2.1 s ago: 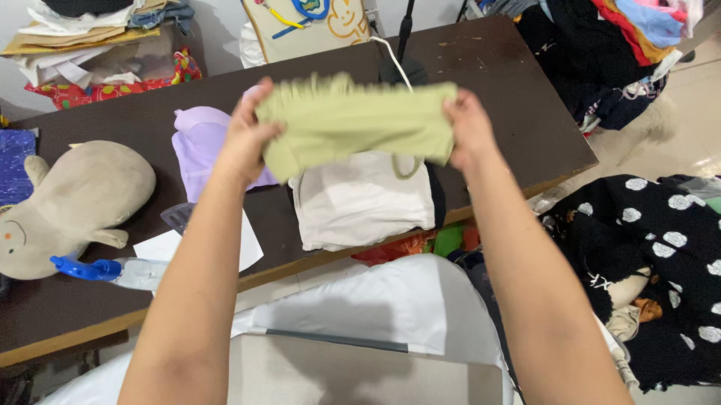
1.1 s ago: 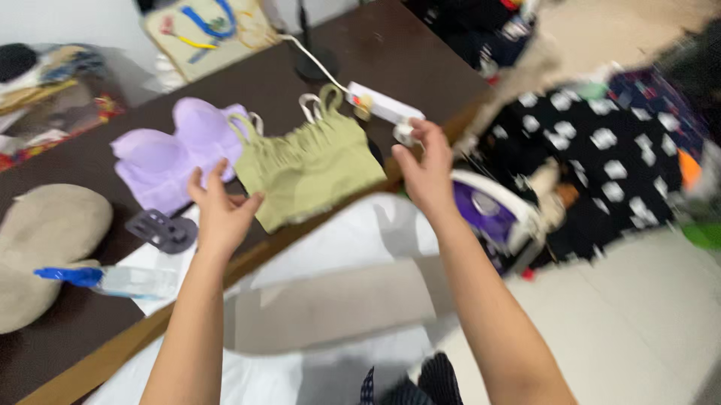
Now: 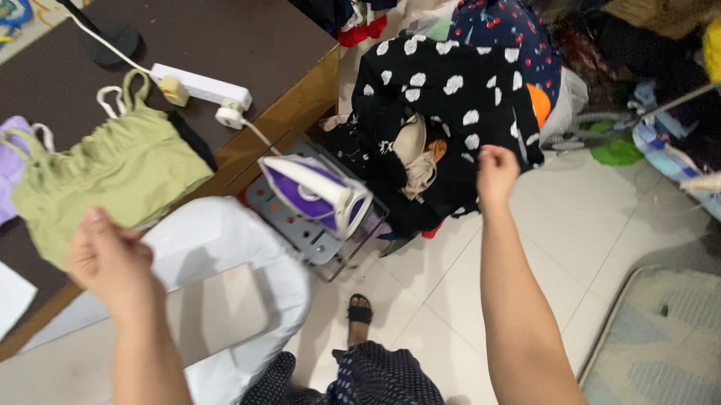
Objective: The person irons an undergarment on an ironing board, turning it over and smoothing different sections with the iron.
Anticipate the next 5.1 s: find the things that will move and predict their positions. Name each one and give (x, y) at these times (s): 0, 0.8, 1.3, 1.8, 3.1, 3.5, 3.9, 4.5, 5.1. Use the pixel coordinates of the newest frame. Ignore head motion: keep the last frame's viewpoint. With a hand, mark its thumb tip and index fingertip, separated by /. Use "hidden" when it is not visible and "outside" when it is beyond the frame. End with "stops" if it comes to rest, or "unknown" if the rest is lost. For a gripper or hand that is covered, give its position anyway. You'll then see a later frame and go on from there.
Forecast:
beige lace bustier: (415, 158) (419, 139) (478, 130) (547, 104) outside outside outside outside outside
left hand: (89, 212)/(120, 234) (113, 185)/(140, 211) (161, 153)/(183, 182) (206, 142)/(220, 167) outside/(20, 369) outside outside outside outside
right hand: (487, 149)/(487, 147) (437, 138)/(432, 134) (539, 95)/(535, 93) (607, 84)/(601, 47) outside outside outside outside (90, 388)/(87, 371)

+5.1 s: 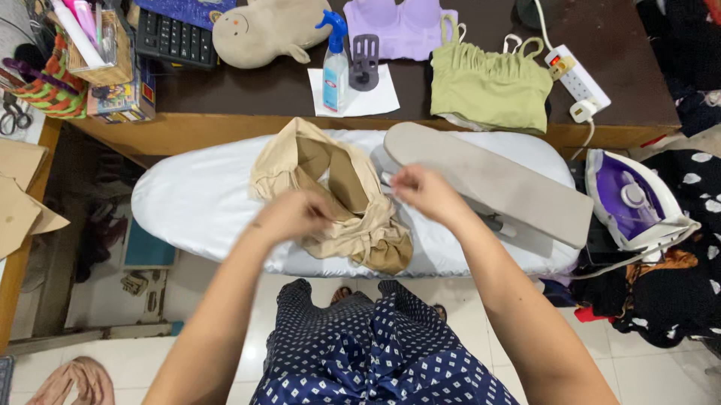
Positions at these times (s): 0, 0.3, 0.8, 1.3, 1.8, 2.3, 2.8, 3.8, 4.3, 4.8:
beige lace bustier: (329, 194) (326, 193) (368, 198) (347, 200) (357, 213) (341, 197) (330, 197) (286, 107) (382, 122) (462, 176)
left hand: (325, 226)/(329, 217) (342, 218)/(341, 211) (301, 140)/(307, 152) (373, 172)/(375, 154) (335, 181)/(355, 185) (291, 151)/(277, 126) (353, 215)/(348, 195) (178, 47)/(191, 51) (391, 183)/(393, 183) (520, 264)/(529, 246)
right hand: (394, 192)/(392, 182) (397, 232)/(400, 223) (473, 193)/(460, 189) (366, 199)/(375, 172) (452, 149)/(456, 140) (413, 155)/(416, 135) (374, 228)/(388, 214) (373, 89)/(380, 65) (447, 93)/(449, 89) (529, 135)/(539, 131)

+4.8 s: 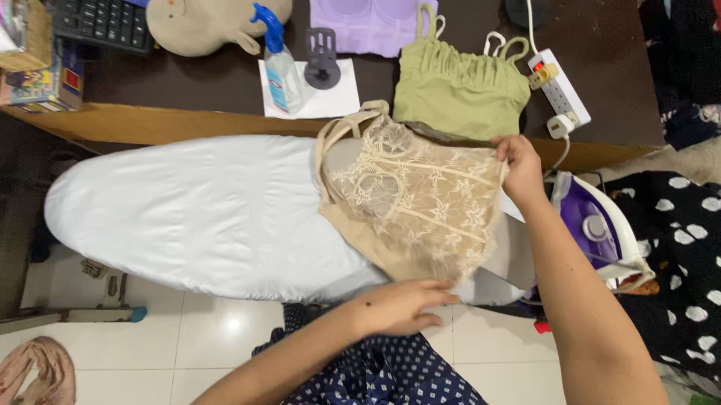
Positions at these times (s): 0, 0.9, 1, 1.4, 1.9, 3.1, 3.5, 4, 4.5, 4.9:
beige lace bustier: (411, 202) (389, 206) (387, 207) (377, 200) (381, 198) (395, 194) (384, 194) (388, 193) (385, 191) (359, 193)
purple and white iron: (595, 231) (595, 231) (595, 231) (595, 231) (595, 231) (595, 231) (592, 230) (601, 239) (524, 254) (434, 213)
left hand: (445, 323)/(458, 301) (302, 140)/(311, 131) (278, 142)/(293, 129) (221, 177)/(223, 154) (303, 188)/(294, 171) (374, 124)/(365, 101) (315, 143)/(314, 142) (329, 149)/(315, 138) (339, 164)/(325, 145) (332, 166)/(322, 153)
right hand: (490, 161)/(501, 159) (442, 196)/(447, 174) (444, 191)/(447, 177) (434, 190)/(440, 171) (466, 173)/(471, 158) (438, 225)/(456, 185) (601, 216)/(646, 195) (615, 245)/(625, 233) (536, 254)/(538, 201) (434, 208)/(422, 155)

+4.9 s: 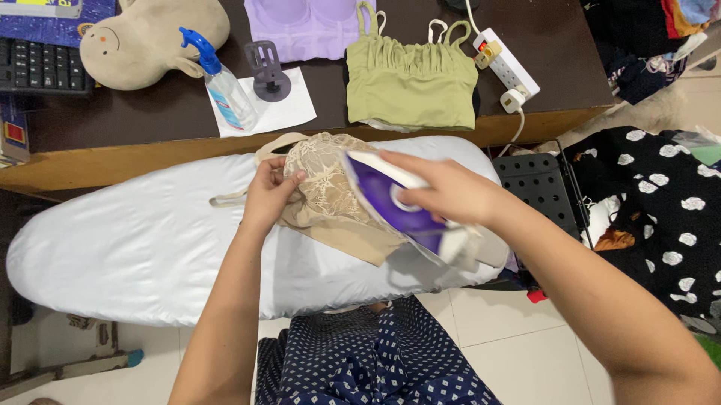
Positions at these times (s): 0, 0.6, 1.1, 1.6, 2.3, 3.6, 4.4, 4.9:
beige lace bustier: (332, 197) (347, 192) (337, 203) (324, 197) (365, 178) (302, 193) (296, 171) (243, 179)
purple and white iron: (403, 205) (459, 218) (378, 180) (382, 182) (541, 244) (374, 221) (342, 238) (330, 214)
left hand: (301, 175)/(290, 163) (286, 163)/(281, 162) (274, 163)/(268, 158) (272, 156)/(265, 143) (451, 239)/(453, 197) (306, 153)/(298, 148) (343, 161)/(338, 146) (285, 125)/(293, 135)
right hand: (400, 200)/(382, 150) (458, 215)/(439, 164) (368, 175)/(347, 138) (359, 158)/(346, 131) (557, 240)/(562, 209) (355, 200)/(344, 163) (329, 244)/(321, 213) (327, 186)/(320, 157)

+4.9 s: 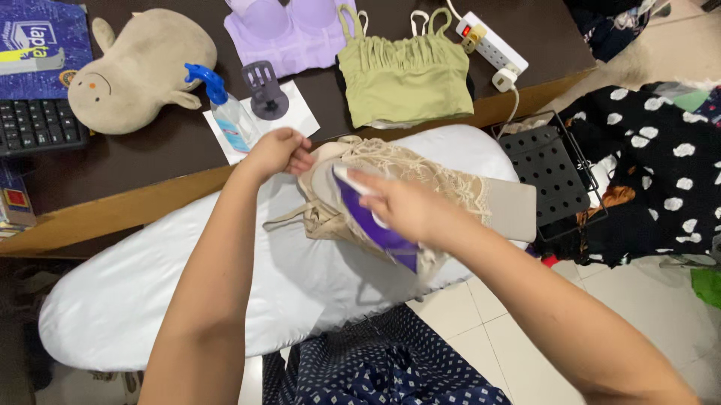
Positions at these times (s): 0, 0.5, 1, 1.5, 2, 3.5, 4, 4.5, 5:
beige lace bustier: (389, 186) (389, 186) (389, 186) (389, 186) (389, 186) (433, 195) (411, 190) (401, 196) (386, 213)
purple and white iron: (381, 219) (382, 203) (382, 205) (378, 200) (386, 205) (554, 220) (547, 205) (480, 229) (391, 210)
left hand: (298, 136)/(306, 144) (291, 157)/(295, 155) (278, 162)/(283, 160) (266, 168)/(268, 164) (257, 170)/(259, 165) (398, 227)/(399, 183) (451, 229)/(452, 183) (356, 171)/(343, 137) (239, 177)/(235, 157)
right hand: (371, 192)/(355, 164) (364, 182)/(345, 155) (347, 190)/(325, 163) (357, 188)/(334, 161) (366, 197)/(340, 173) (566, 200)/(563, 169) (555, 191)/(550, 150) (475, 224)/(457, 191) (374, 216)/(344, 195)

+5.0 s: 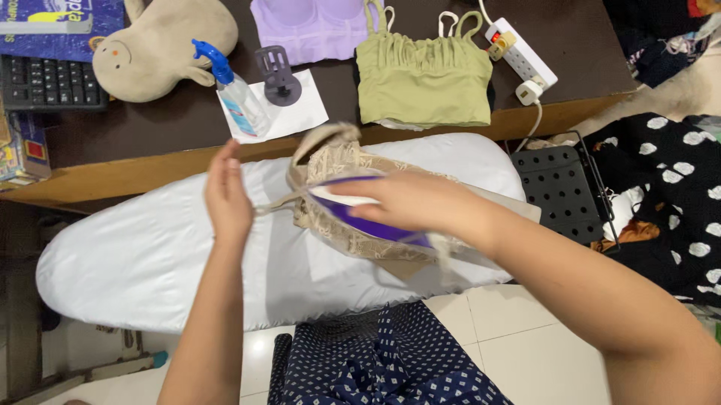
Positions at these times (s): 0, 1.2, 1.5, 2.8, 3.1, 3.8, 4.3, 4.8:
beige lace bustier: (366, 214) (367, 202) (362, 219) (348, 211) (367, 197) (407, 199) (390, 204) (373, 202)
purple and white iron: (372, 211) (456, 211) (376, 177) (406, 185) (525, 221) (631, 229) (459, 192) (410, 227)
left hand: (233, 160)/(233, 141) (302, 152)/(296, 156) (301, 183)/(294, 175) (263, 167)/(254, 159) (424, 176)/(424, 145) (493, 238)/(506, 210) (370, 222)/(352, 200) (341, 210)/(331, 201)
right hand: (353, 215)/(327, 190) (442, 196)/(426, 162) (351, 160)/(332, 135) (391, 169)/(379, 137) (524, 198)/(521, 167) (658, 212)/(670, 178) (466, 176)/(462, 130) (403, 202)/(405, 165)

